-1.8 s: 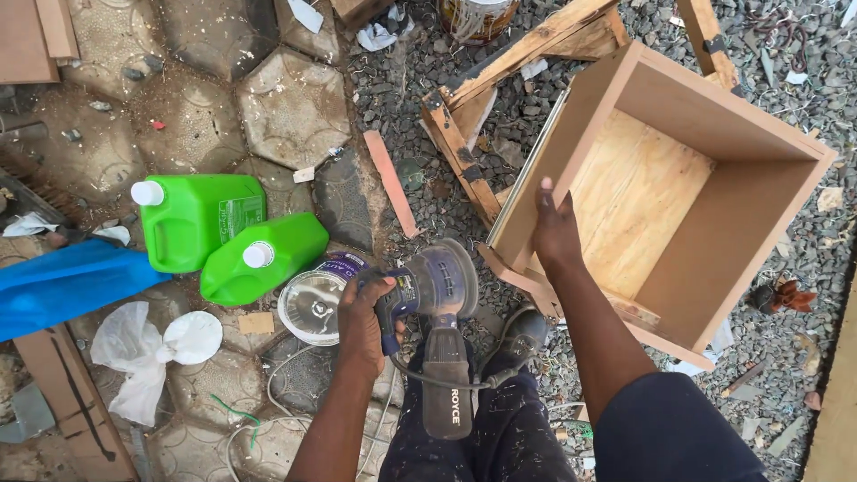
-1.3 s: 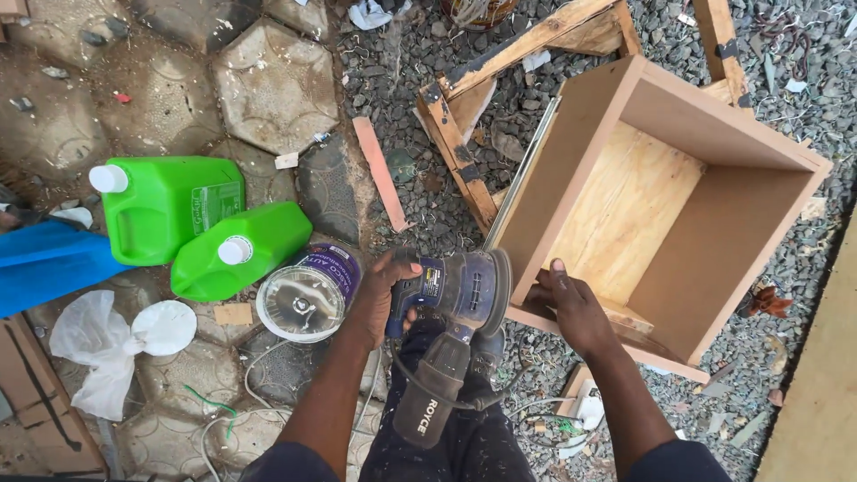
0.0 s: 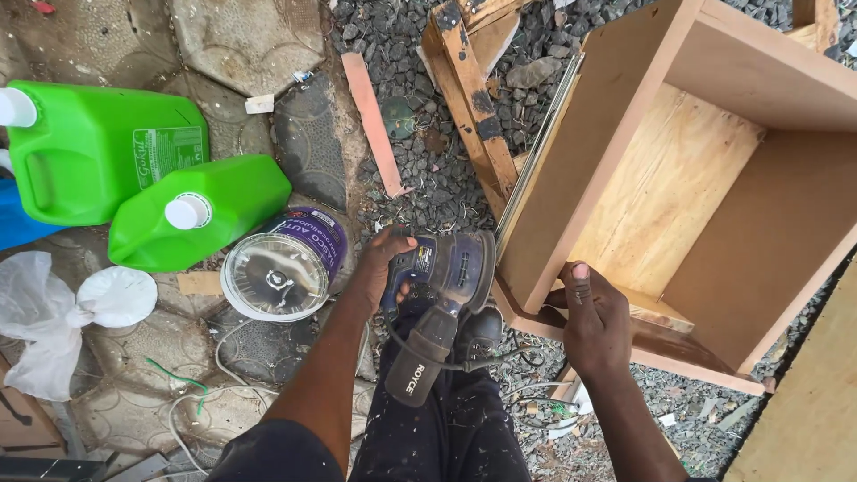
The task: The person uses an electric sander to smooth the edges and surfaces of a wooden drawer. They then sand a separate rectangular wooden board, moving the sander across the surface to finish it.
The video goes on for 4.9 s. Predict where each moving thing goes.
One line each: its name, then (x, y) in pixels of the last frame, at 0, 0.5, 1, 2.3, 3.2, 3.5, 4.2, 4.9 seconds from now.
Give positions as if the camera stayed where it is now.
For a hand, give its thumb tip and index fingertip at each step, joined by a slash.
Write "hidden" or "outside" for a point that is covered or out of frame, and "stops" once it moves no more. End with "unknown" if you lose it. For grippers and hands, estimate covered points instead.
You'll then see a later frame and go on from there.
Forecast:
electric orbital sander: (442, 270) (449, 327) (446, 292) (438, 306) (456, 323) (447, 293) (443, 290) (437, 320)
wooden drawer with glossy brown front: (683, 201) (694, 204) (654, 230) (678, 231) (682, 215) (681, 212) (676, 212) (652, 218)
left hand: (414, 244)/(414, 236) (405, 317)/(414, 301) (414, 302)/(420, 291) (389, 320)/(390, 302) (415, 304)/(419, 280) (414, 272)/(415, 255) (414, 266)/(417, 252) (422, 287)/(427, 264)
right hand: (580, 261)/(554, 266) (558, 265)/(547, 300) (573, 258)/(550, 278) (573, 289)/(548, 257) (565, 284)/(551, 252) (566, 281)/(553, 256) (557, 283)/(548, 270) (540, 322)/(524, 305)

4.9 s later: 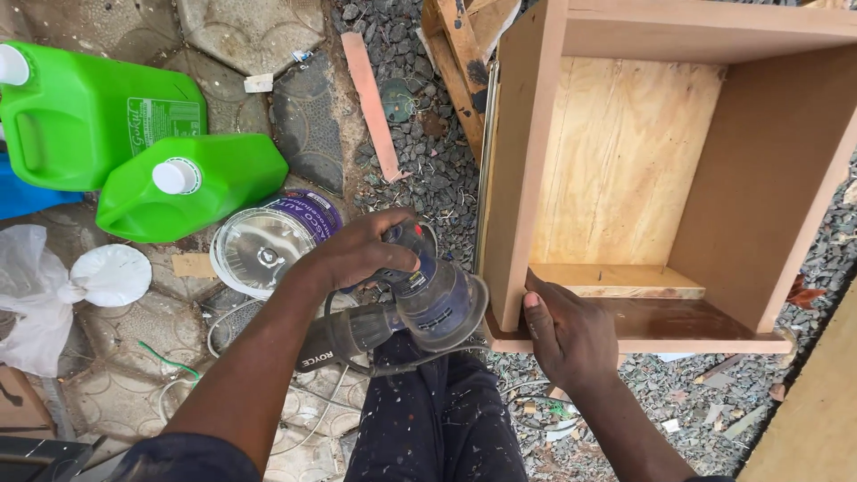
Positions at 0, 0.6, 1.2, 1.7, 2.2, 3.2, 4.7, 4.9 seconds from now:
electric orbital sander: (426, 295) (411, 311) (421, 299) (405, 345) (435, 319) (437, 316) (618, 454) (651, 440)
wooden drawer with glossy brown front: (649, 181) (635, 185) (640, 187) (649, 189) (645, 189) (607, 238) (788, 257) (788, 257)
left hand: (411, 259)/(418, 237) (384, 278)/(388, 266) (398, 269)/(399, 257) (366, 328)/(376, 307) (392, 310)/(400, 291) (396, 319)/(402, 303) (672, 481)/(587, 425) outside/(627, 410)
right hand: (532, 296)/(517, 281) (526, 294)/(522, 269) (527, 296)/(520, 271) (529, 296)/(525, 272) (547, 295)/(528, 272) (544, 287)/(528, 264) outside/(694, 443) outside/(710, 420)

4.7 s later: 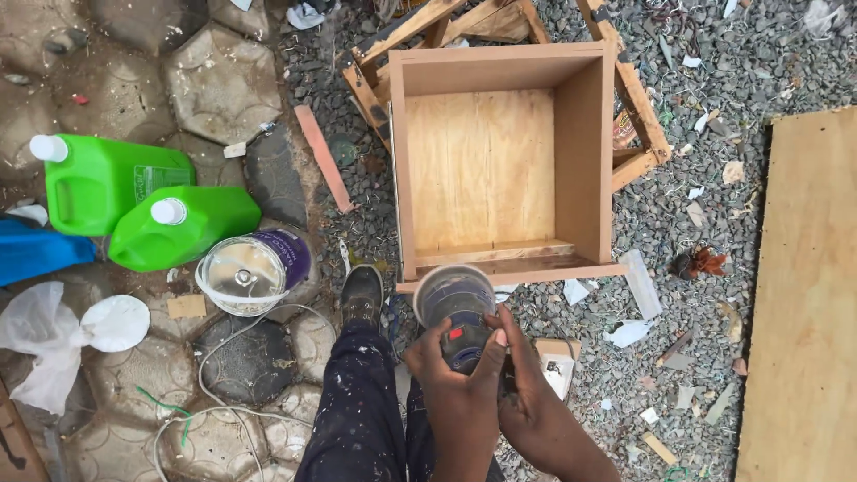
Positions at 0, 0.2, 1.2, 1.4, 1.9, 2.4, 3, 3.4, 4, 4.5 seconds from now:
electric orbital sander: (459, 325) (479, 312) (529, 236) (494, 238) (466, 244) (546, 236) (570, 227) (556, 248) (497, 234) (565, 246)
wooden drawer with glossy brown front: (503, 167) (503, 167) (510, 167) (514, 164) (518, 159) (519, 161) (520, 166) (529, 162) (532, 148) (539, 164)
left hand: (497, 337)/(452, 323) (501, 324)/(472, 303) (403, 278)/(421, 279) (394, 274)/(419, 266) (385, 267)/(417, 254) (391, 275)/(417, 263) (427, 277)/(460, 270) (419, 263)/(456, 256) (406, 254)/(466, 235) (408, 270)/(450, 264)
right hand: (489, 378)/(504, 307) (475, 371)/(515, 291) (510, 203)/(514, 191) (474, 207)/(486, 190) (441, 216)/(463, 191) (528, 209)/(545, 190) (556, 195)/(578, 203) (542, 224)/(561, 209) (483, 201)/(501, 186) (558, 217)/(574, 214)

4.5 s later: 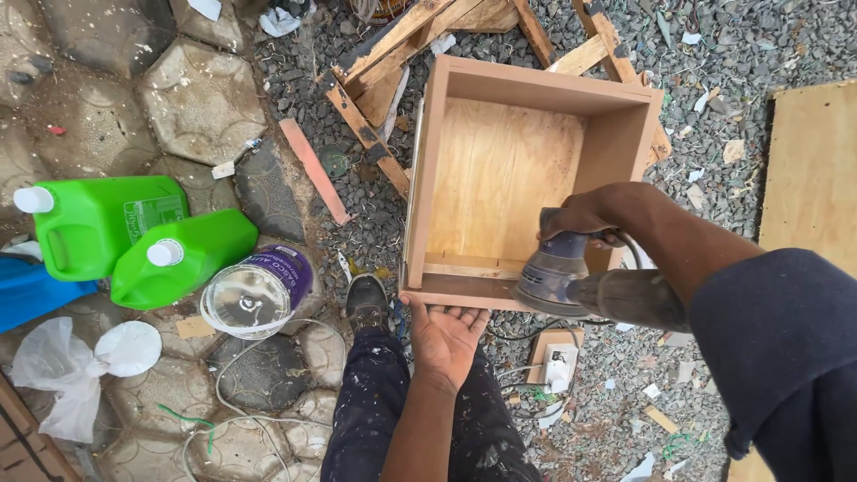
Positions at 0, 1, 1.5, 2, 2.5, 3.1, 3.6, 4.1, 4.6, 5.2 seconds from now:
electric orbital sander: (558, 265) (609, 409) (544, 354) (558, 342) (621, 370) (514, 343) (648, 374) outside (770, 476) (775, 444)
wooden drawer with glossy brown front: (529, 185) (557, 219) (574, 222) (588, 215) (573, 213) (570, 203) (529, 195) (621, 241) (605, 266) (618, 275)
left hand: (404, 296)/(446, 282) (461, 278)/(432, 260) (417, 221)/(417, 232) (532, 263)/(513, 254) (490, 246)/(487, 236) (495, 234)/(494, 238) (490, 319)/(498, 290) (624, 278)/(602, 265) (587, 166)/(542, 216) (649, 167)/(574, 204)
right hand: (550, 239)/(567, 230) (580, 426)/(644, 410) (509, 374)/(572, 338) (534, 364)/(595, 337) (597, 375)/(659, 368) (471, 367)/(527, 334) (638, 379)/(696, 380) outside outside/(822, 470) outside/(812, 418)

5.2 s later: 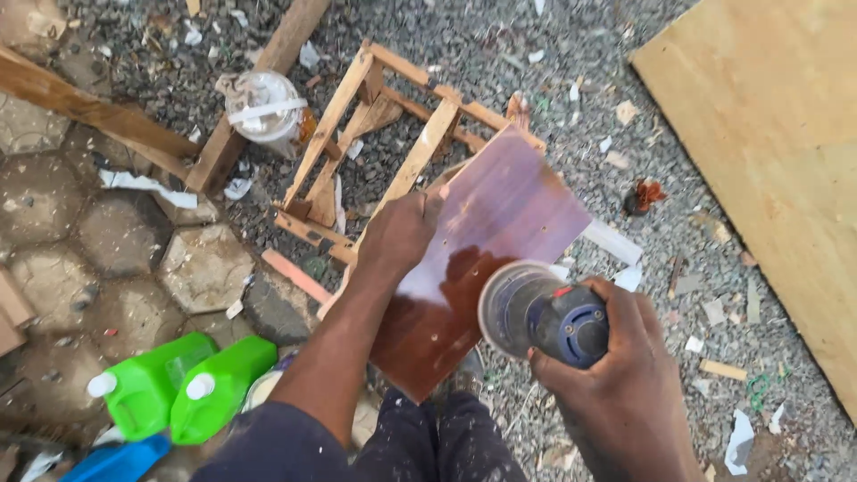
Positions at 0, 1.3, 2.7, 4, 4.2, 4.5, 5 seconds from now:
electric orbital sander: (552, 321) (532, 308) (562, 301) (630, 201) (634, 244) (600, 341) (419, 392)
wooden drawer with glossy brown front: (462, 261) (452, 274) (450, 276) (459, 278) (455, 276) (449, 277) (456, 268)
left hand: (440, 189)/(421, 229) (475, 190)/(440, 221) (357, 248)/(320, 222) (482, 264)/(460, 224) (477, 260)/(459, 223) (474, 272)/(462, 228) (445, 261)/(402, 218)
right hand: (537, 356)/(578, 295) (517, 344)/(563, 282) (550, 321)/(611, 286) (634, 215)/(651, 159) (629, 269)/(652, 212) (577, 368)/(630, 315) (376, 437)/(439, 399)

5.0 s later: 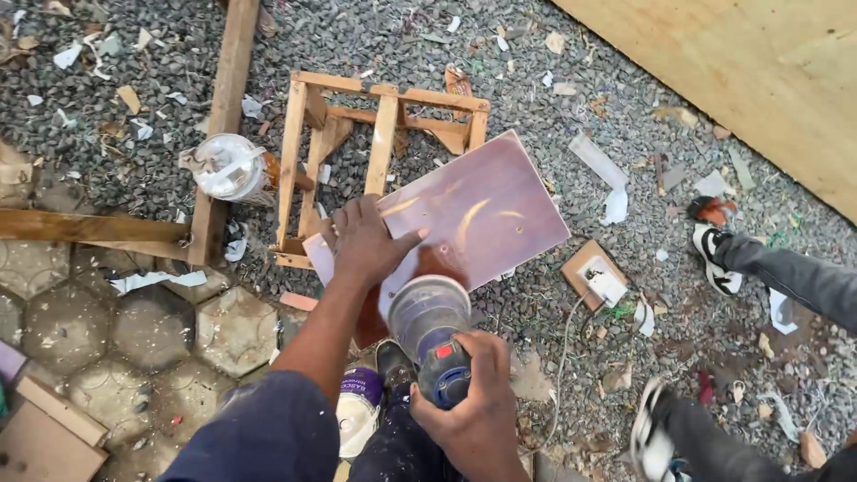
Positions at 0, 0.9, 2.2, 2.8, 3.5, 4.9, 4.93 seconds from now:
electric orbital sander: (439, 341) (449, 341) (357, 345) (298, 348) (271, 300) (378, 300) (381, 297)
wooden drawer with glossy brown front: (439, 234) (442, 235) (408, 254) (440, 242) (433, 239) (426, 249) (426, 249)
left hand: (426, 231)/(378, 210) (406, 227)/(378, 203) (302, 345)/(311, 321) (299, 352)/(270, 336) (272, 314)/(251, 292) (382, 254)/(368, 255) (386, 249)/(373, 253)
right hand: (417, 390)/(457, 340) (424, 389)/(466, 339) (312, 374)/(376, 317) (401, 225)/(420, 184) (402, 216)/(416, 178) (429, 233)/(425, 199) (429, 246)/(425, 207)

